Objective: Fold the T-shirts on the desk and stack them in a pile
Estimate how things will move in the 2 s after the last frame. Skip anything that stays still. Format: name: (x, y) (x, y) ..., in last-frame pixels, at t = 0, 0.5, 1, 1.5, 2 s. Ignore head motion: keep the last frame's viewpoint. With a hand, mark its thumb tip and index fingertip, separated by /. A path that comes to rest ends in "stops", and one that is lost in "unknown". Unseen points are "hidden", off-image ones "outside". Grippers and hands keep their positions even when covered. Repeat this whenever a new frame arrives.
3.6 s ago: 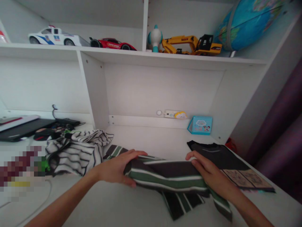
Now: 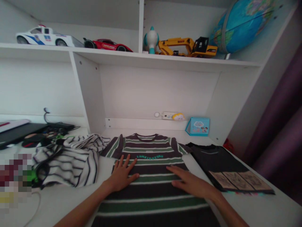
right hand: (173, 183)/(168, 168) (179, 144)/(182, 143) (158, 160)/(152, 158) (167, 150)/(161, 149) (162, 163)/(163, 153)

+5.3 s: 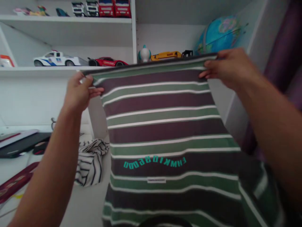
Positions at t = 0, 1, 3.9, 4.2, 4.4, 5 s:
green and dark striped T-shirt: (163, 142) (150, 167) (160, 169) (151, 167) (151, 167) (148, 168)
left hand: (93, 79)/(92, 77) (118, 186)/(122, 185) (144, 147)/(142, 142) (141, 151)/(138, 144) stops

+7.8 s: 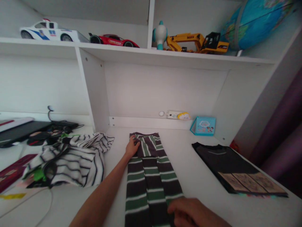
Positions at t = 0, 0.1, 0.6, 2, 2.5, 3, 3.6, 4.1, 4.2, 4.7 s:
green and dark striped T-shirt: (151, 172) (150, 170) (150, 170) (150, 170) (151, 173) (156, 190) (151, 167) (155, 143) (158, 129) (159, 175)
left hand: (139, 143)/(136, 137) (139, 143)/(139, 138) (138, 144)/(138, 139) (144, 148)/(140, 140) outside/(152, 224) (129, 185)/(133, 178) (134, 149)/(133, 149) (137, 128)/(137, 125) (137, 125)/(137, 121) (146, 184)/(156, 178)
right hand: (175, 222)/(168, 218) (168, 177)/(162, 170) (157, 149)/(158, 151) unknown

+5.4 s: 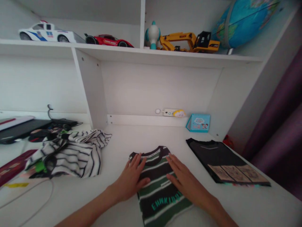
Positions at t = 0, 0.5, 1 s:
left hand: (146, 178)/(146, 159) (139, 181)/(141, 175) (145, 175)/(145, 177)
right hand: (166, 181)/(165, 164) (183, 173)/(182, 172) (180, 171)/(180, 171)

